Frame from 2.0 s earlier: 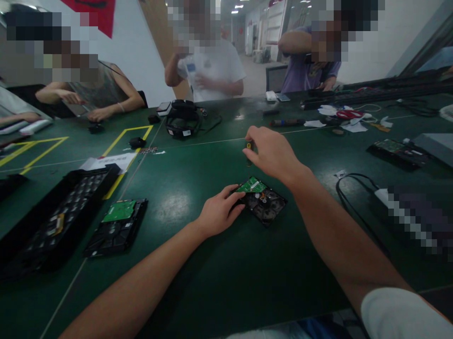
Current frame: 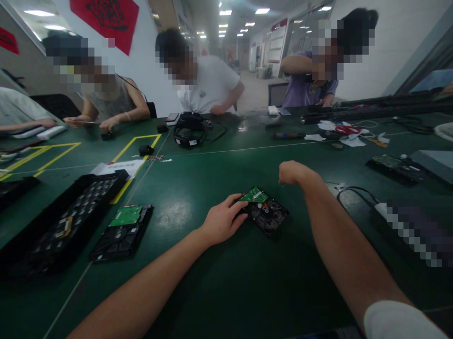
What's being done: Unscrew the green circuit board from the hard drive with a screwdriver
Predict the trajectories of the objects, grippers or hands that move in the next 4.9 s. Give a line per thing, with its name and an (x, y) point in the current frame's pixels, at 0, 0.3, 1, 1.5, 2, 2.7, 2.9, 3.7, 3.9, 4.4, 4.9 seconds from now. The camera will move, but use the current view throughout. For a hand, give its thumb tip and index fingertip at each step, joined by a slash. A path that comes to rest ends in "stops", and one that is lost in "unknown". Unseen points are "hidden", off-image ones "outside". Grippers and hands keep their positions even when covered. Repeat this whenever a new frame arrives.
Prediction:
black and yellow screwdriver: hidden hidden hidden hidden hidden (271, 204) (277, 198) (278, 197) (278, 197) (279, 197) (275, 199)
hard drive with green circuit board: (265, 210) (265, 210) (265, 210) (265, 210) (262, 210) (251, 212) (252, 210) (248, 208) (253, 212) (255, 216) (248, 212)
left hand: (245, 214)/(248, 203) (246, 214)/(248, 203) (245, 214)/(248, 202) (246, 214)/(247, 201) (248, 215)/(239, 198) (250, 209)/(235, 187) (259, 218)/(240, 188) (239, 229)/(241, 188) (245, 240)/(248, 191) (261, 244)/(257, 193) (263, 235)/(263, 212)
right hand: (282, 179)/(282, 179) (283, 185)/(287, 186) (284, 185)/(285, 186) (285, 185)/(286, 184) (283, 188)/(283, 188) (265, 203)/(265, 206) (268, 197)/(268, 200) (279, 191)/(278, 194) (279, 191)/(279, 194) (272, 195)/(271, 196) (268, 200)/(268, 202)

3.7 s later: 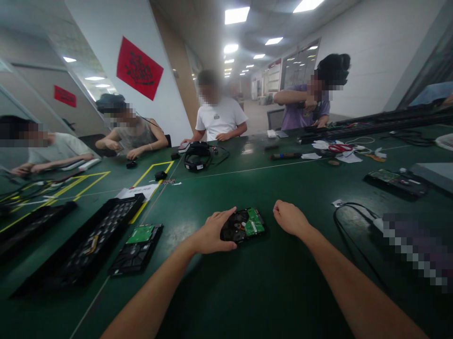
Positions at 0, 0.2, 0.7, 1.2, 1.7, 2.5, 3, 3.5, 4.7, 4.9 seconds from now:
black and yellow screwdriver: (271, 214) (271, 214) (272, 214) (269, 216) (269, 215) (269, 217) (269, 219) (286, 195) (273, 195) (271, 197)
hard drive with green circuit board: (243, 225) (247, 229) (249, 233) (242, 229) (241, 228) stops
left hand: (235, 246)/(237, 207) (241, 257)/(244, 209) (256, 261)/(251, 211) (257, 251)/(257, 229) (249, 245)/(251, 232) (253, 250)/(255, 241) (252, 248)/(256, 240) (251, 247)/(253, 234) (243, 237)/(250, 226) (249, 244)/(253, 231)
right hand: (274, 209)/(275, 212) (274, 209)/(275, 212) (265, 212)/(266, 214) (263, 217)/(263, 220) (263, 216)/(264, 219) (261, 219)/(262, 222) (261, 218)/(261, 221) (280, 193)/(278, 186) (267, 204)/(275, 181) (266, 205)/(271, 182)

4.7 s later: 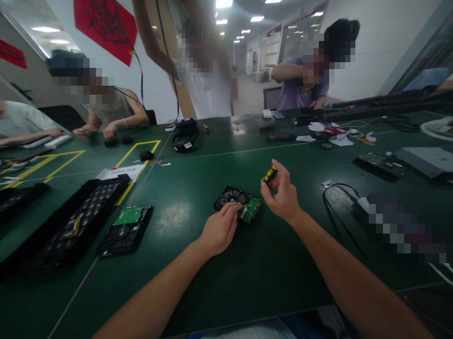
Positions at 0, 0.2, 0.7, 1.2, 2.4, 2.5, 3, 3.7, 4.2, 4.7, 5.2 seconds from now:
black and yellow screwdriver: (270, 176) (268, 178) (266, 178) (268, 177) (258, 186) (257, 185) (263, 178) stops
left hand: (238, 217)/(244, 207) (244, 223)/(247, 211) (245, 226)/(248, 213) (244, 226)/(248, 213) (248, 229)/(248, 211) (249, 230)/(249, 212) (252, 227)/(249, 210) (249, 221)/(249, 206) stops
right hand: (263, 185)/(273, 161) (262, 186)/(269, 162) (262, 186)/(267, 163) (263, 185)/(270, 162) (257, 191)/(254, 169) (256, 192)/(253, 170) (260, 186)/(263, 163) (263, 184)/(269, 161) (262, 184)/(267, 161) (262, 183)/(267, 160) (263, 180)/(264, 161)

